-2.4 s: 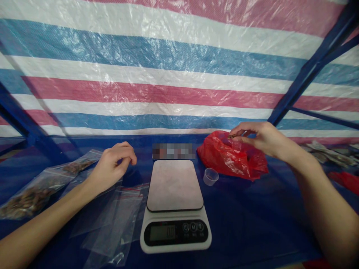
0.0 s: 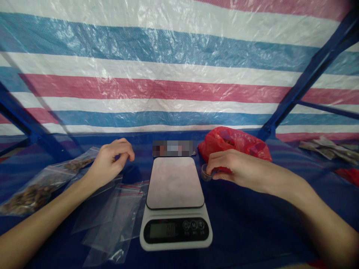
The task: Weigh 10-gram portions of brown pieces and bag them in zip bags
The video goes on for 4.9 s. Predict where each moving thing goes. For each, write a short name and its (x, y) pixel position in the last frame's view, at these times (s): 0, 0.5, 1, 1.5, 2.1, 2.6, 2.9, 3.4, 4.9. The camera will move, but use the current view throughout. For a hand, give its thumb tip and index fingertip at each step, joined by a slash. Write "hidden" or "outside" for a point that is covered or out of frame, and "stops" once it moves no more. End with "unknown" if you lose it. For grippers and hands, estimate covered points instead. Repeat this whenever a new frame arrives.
small clear plastic cup: (206, 173) (199, 162) stops
right hand: (211, 177)/(209, 181) (203, 163)/(205, 168) (229, 150)/(216, 153) (224, 151)/(209, 150) (216, 151)/(208, 151) (214, 150)/(209, 152) (212, 152)/(208, 154) (217, 149)/(216, 155) (205, 157)/(199, 159)

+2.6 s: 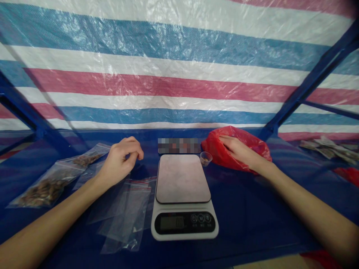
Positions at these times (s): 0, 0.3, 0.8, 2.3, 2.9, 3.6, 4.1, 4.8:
right hand: (219, 148)/(213, 150) (216, 150)/(213, 152) (222, 148)/(220, 153) (212, 155)/(206, 157) (207, 157)/(201, 156) (231, 145)/(223, 147) (231, 148)/(228, 141) (231, 143)/(225, 146)

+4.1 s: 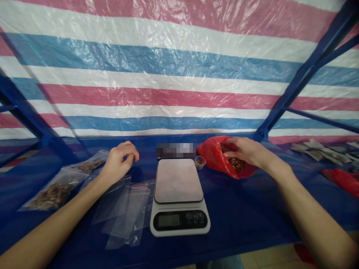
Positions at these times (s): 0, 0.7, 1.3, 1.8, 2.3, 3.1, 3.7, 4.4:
right hand: (224, 152)/(221, 146) (224, 148)/(219, 150) (214, 145)/(211, 146) (199, 161)/(197, 163) (202, 160)/(199, 162) (217, 183)/(213, 177) (209, 155)/(209, 157) (211, 164)/(210, 166)

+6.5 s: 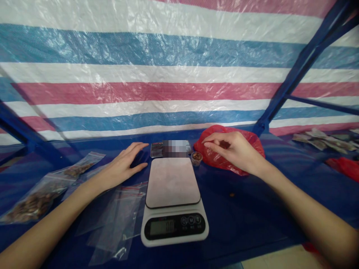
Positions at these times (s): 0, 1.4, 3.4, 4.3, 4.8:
left hand: (148, 162)/(150, 146) (162, 158)/(165, 143) (123, 153)/(134, 156) stops
right hand: (205, 145)/(204, 149) (211, 142)/(212, 148) (202, 180)/(203, 189) (208, 218)/(197, 222) (205, 206)/(196, 213)

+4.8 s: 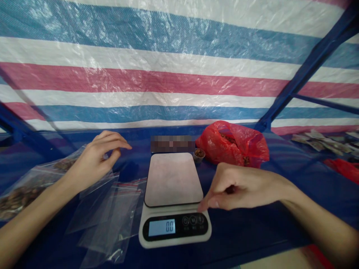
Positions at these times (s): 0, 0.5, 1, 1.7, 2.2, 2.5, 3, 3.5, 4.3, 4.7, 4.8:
small clear plastic cup: (199, 155) (199, 155) (193, 152) (181, 169) stops
right hand: (210, 207)/(199, 214) (200, 157)/(194, 131) (196, 156)/(195, 123) (209, 141)/(207, 125) (220, 143)/(217, 146) (233, 141)/(223, 139) (227, 139)/(219, 142) (230, 126)/(228, 126) (183, 162)/(175, 172) (187, 161)/(176, 175) (192, 156)/(177, 169)

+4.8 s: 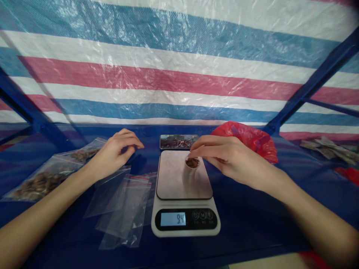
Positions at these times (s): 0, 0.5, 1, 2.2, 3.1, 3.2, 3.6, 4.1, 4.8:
clear zip bag: (120, 208) (120, 208) (120, 208) (139, 164) (154, 151) (166, 156) (181, 120) (176, 111) (176, 100)
left hand: (136, 145)/(143, 150) (133, 146)/(142, 150) (123, 146)/(139, 148) (136, 148)/(129, 153) (144, 143)/(155, 146) (161, 135)/(166, 141) (188, 101)/(194, 110) (184, 95)/(184, 95) (182, 111)/(183, 115)
right hand: (205, 153)/(190, 164) (219, 136)/(205, 136) (219, 138)/(204, 135) (217, 137)/(204, 134) (213, 145)/(200, 135) (214, 140)/(204, 123) (186, 108)/(185, 92) (179, 104)/(186, 105) (184, 103)/(178, 109)

